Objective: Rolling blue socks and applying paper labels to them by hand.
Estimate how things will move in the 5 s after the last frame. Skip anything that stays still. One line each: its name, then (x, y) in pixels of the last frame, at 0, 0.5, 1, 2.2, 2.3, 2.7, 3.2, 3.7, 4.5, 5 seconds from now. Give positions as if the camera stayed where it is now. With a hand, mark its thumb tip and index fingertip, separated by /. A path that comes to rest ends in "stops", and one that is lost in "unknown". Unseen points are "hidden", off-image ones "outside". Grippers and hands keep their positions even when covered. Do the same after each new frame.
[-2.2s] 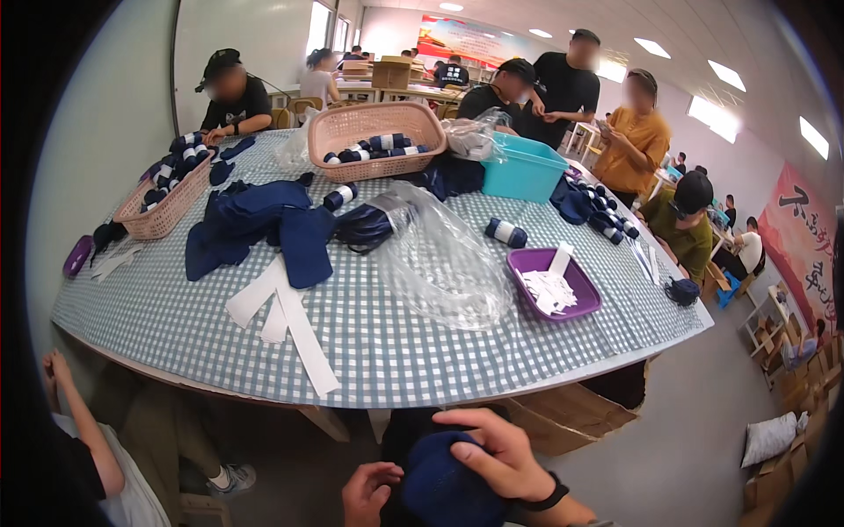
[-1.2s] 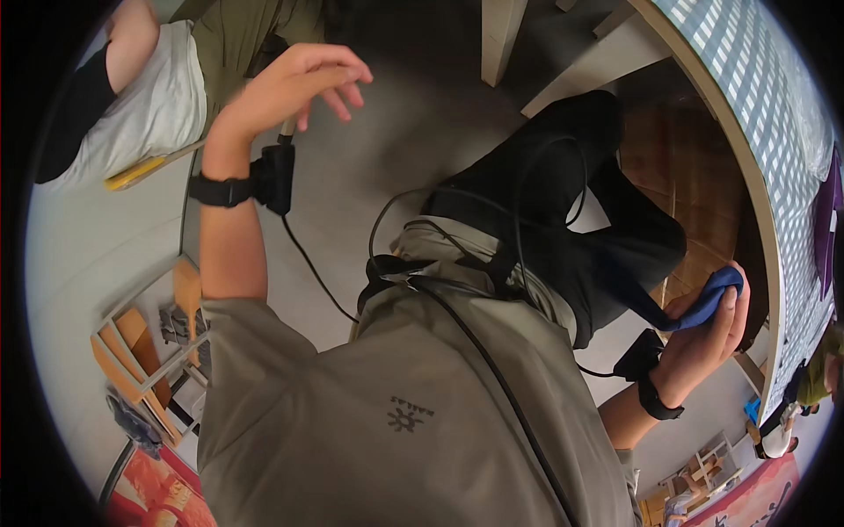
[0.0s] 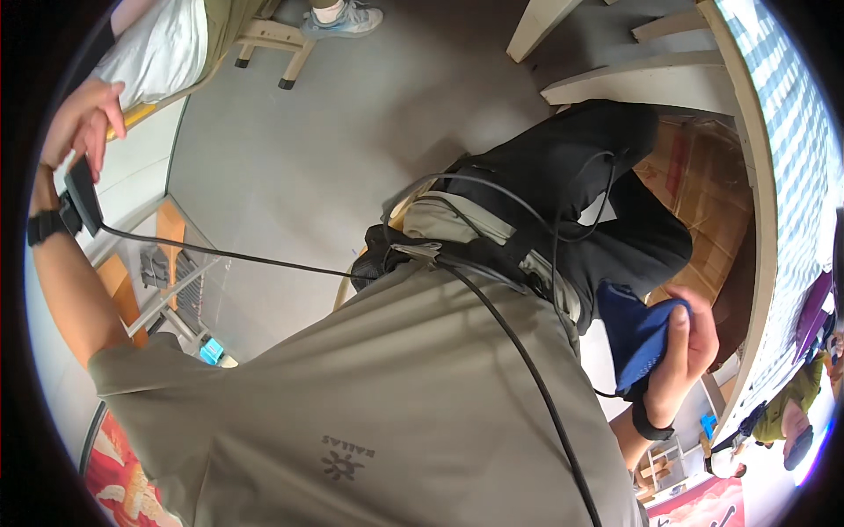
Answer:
navy blue sock with grip dots: (636, 335) (591, 326) (606, 321) (643, 369) (642, 369) (644, 353) (635, 337) (632, 315) (624, 302) (617, 302)
right hand: (678, 307)/(669, 291) (621, 300)/(613, 287) (645, 292)/(640, 272) (698, 367)/(689, 342) (698, 367)/(690, 341) (705, 357)/(694, 332) (684, 333)/(677, 314) (676, 304)/(671, 287) (656, 285)/(651, 271) (645, 283)/(643, 267)

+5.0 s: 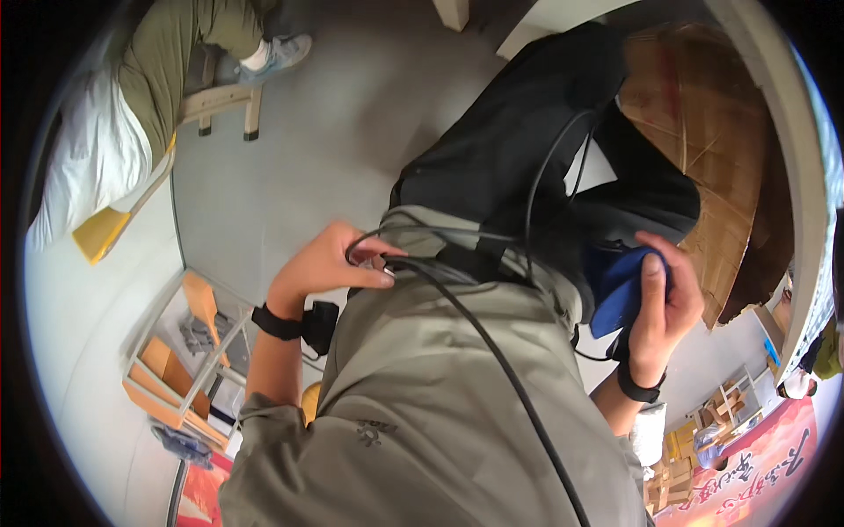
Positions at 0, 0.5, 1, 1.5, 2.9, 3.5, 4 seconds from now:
navy blue sock with grip dots: (620, 286) (612, 282) (628, 303) (622, 286) hidden (642, 256) (640, 249)
left hand: (391, 282)/(399, 257) (379, 274)/(375, 267) (366, 269)/(360, 262) (372, 275)/(367, 264) (375, 262)/(414, 232) (423, 260)/(431, 243) (601, 277)/(626, 204)
right hand: (651, 255)/(644, 236) (633, 253)/(632, 230) (653, 283)/(649, 259) (634, 278)/(628, 251) (639, 209)/(626, 187) (664, 235)/(649, 213) (682, 222)/(669, 191)

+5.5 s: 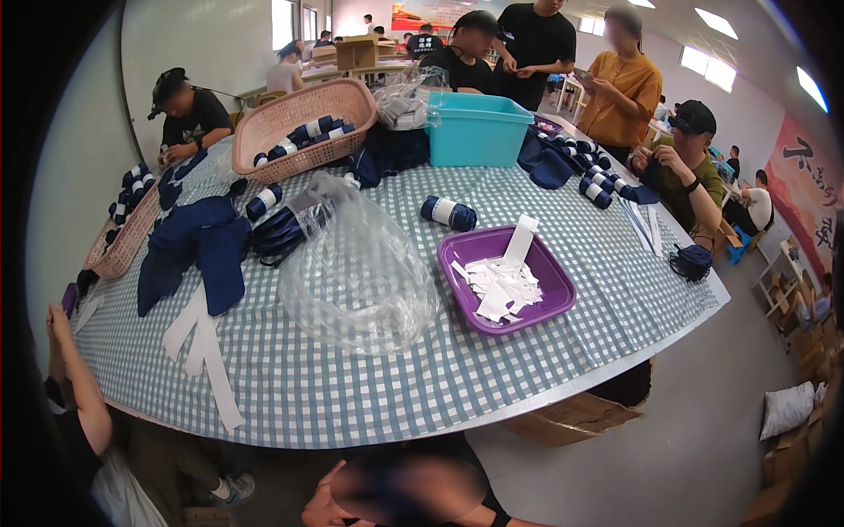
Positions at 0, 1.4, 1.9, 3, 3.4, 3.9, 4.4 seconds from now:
left hand: (376, 512)/(368, 511) (380, 504)/(374, 501) (390, 504)/(380, 486) (384, 503)/(386, 499) stops
right hand: (403, 479)/(399, 483) (403, 504)/(393, 499) (403, 505)/(401, 499) stops

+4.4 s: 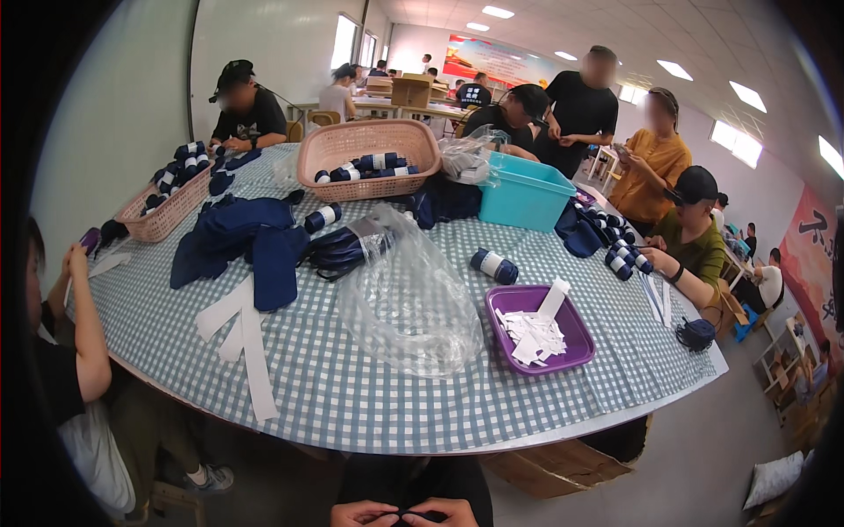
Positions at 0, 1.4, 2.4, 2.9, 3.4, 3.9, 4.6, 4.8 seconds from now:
navy blue sock with grip dots: (402, 518) (385, 518) outside outside outside (408, 523) (410, 511) (404, 510)
left hand: (392, 517)/(393, 509) (373, 511)/(378, 506) outside/(383, 515) (381, 521)/(382, 525) (400, 507)/(410, 512) (410, 506)/(422, 511) (400, 508)/(410, 504) (391, 509)/(404, 506)
right hand: (407, 518)/(408, 513) (386, 512)/(393, 508) (386, 525)/(391, 523) (387, 523)/(393, 517) (410, 509)/(411, 506) (418, 506)/(422, 506) (403, 509)/(407, 496) (397, 511)/(403, 497)

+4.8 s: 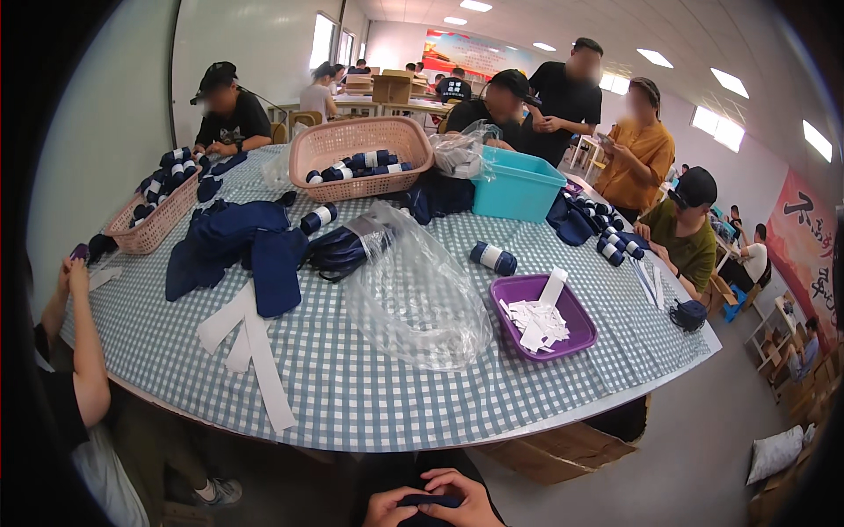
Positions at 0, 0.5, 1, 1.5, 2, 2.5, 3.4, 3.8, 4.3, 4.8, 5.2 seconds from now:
navy blue sock with grip dots: (429, 506) (430, 505) (433, 510) (431, 517) (432, 521) (435, 526) outside (419, 519) (413, 522) (428, 518) (391, 471)
left hand: (416, 506)/(427, 502) (418, 491)/(425, 495) (420, 494)/(426, 496) (423, 499)/(427, 499) (422, 499)/(427, 498) (420, 499)/(427, 498) (414, 515)/(437, 521) outside/(420, 503) outside/(422, 525) outside (311, 461)/(305, 412)
right hand: (422, 507)/(426, 492) (431, 496)/(431, 491) (436, 496)/(437, 493) (433, 495)/(437, 493) (431, 499)/(437, 498) (439, 502)/(436, 501) outside/(416, 523) (438, 510)/(440, 500) (425, 518)/(426, 513) (467, 480)/(466, 477) (507, 441)/(507, 444)

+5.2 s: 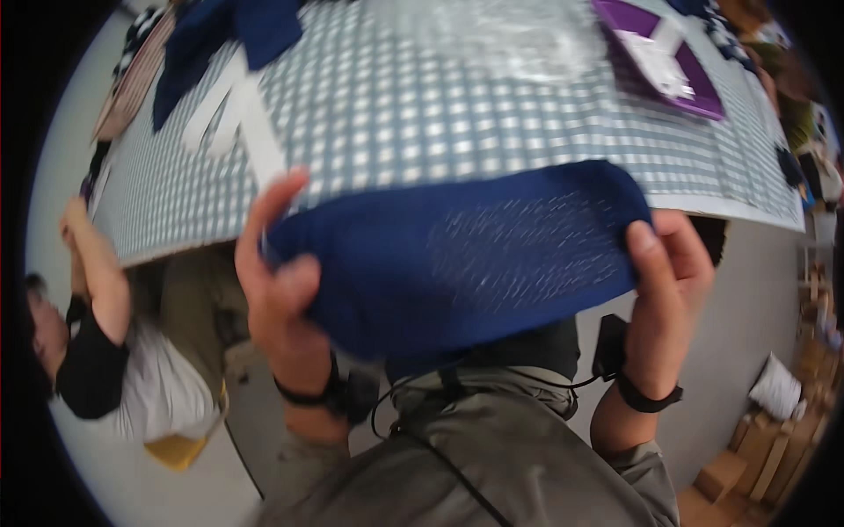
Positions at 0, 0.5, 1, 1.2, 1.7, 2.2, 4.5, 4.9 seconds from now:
navy blue sock with grip dots: (455, 261) (465, 143) (473, 144) (482, 144) (465, 145) stops
navy blue sock: hidden hidden hidden hidden hidden hidden (268, 26) (343, 345)
left hand: (312, 262)/(311, 178) (381, 134)/(365, 102) (370, 140)/(372, 112) (360, 144)/(364, 117) (330, 334)/(337, 333) (397, 361)/(386, 344) (303, 367)/(299, 348) (318, 360)/(317, 331)
right hand: (645, 223)/(638, 226) (598, 129)/(607, 146) (605, 138)/(617, 153) (598, 141)/(612, 154) (701, 185)/(696, 183) (623, 78)/(621, 102) outside (358, 411)/(349, 396)

